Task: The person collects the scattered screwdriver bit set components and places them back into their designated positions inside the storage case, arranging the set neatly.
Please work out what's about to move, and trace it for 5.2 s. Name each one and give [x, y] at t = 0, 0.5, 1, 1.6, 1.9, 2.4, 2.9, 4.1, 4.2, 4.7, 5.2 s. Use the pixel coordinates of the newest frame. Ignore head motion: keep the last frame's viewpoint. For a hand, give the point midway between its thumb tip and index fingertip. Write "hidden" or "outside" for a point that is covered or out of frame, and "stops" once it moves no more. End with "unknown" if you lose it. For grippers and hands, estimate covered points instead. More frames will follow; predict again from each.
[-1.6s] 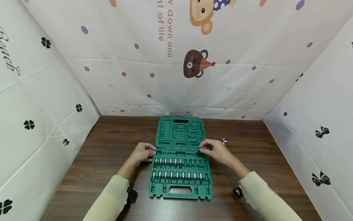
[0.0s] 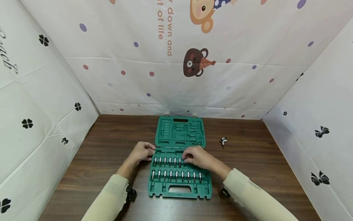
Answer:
right hand: [184, 162] [183, 161] [183, 160] [183, 159] [183, 159] [186, 156] [197, 149] [223, 143] stops

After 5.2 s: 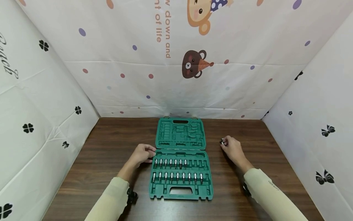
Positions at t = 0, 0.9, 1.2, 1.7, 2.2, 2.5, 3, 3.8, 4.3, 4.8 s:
silver screwdriver bit socket: [224, 144] [223, 144] [221, 144] [216, 146] [205, 148] [199, 152] [193, 159] [190, 162] stops
right hand: [225, 144] [224, 145] [222, 146] [215, 148] [205, 149] [199, 154] [193, 162] [190, 164] [190, 161] [190, 160]

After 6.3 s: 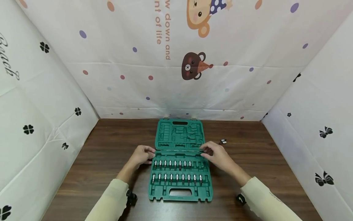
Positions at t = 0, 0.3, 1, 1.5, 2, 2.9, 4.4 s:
silver screwdriver bit socket: [223, 142] [223, 142] [223, 142] [224, 142] [224, 143] [222, 144] [210, 149]
right hand: [202, 154] [212, 150] [222, 144] [224, 145] [225, 145] [224, 145] [210, 150]

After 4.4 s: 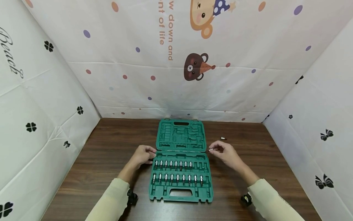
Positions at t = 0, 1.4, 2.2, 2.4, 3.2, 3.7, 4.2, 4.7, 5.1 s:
silver screwdriver bit socket: [211, 150] [197, 162] [195, 164] stops
right hand: [211, 151] [197, 165] [195, 165] [195, 164] [195, 163] [195, 163] [201, 158] [215, 147] [222, 144]

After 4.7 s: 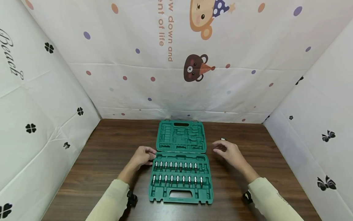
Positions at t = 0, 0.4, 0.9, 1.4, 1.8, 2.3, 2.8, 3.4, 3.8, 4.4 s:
silver screwdriver bit socket: [223, 139] [223, 139] [223, 139] [222, 139] [223, 139] [223, 139] [223, 139] [219, 142] [214, 146] [211, 153]
right hand: [215, 148] [223, 145] [224, 141] [223, 140] [223, 140] [224, 140] [224, 140] [220, 142] [216, 146] [213, 153]

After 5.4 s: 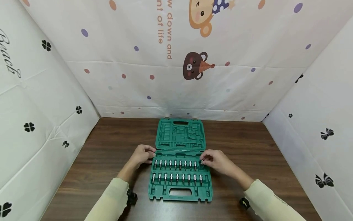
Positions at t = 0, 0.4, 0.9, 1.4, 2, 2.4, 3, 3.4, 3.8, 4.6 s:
left hand: [155, 155] [155, 154] [155, 154] [155, 154] [155, 154] [155, 154] [155, 143] [153, 127] [155, 126] [158, 131]
right hand: [203, 163] [201, 165] [200, 165] [199, 163] [199, 162] [199, 162] [204, 147] [209, 133] [207, 129] [204, 130]

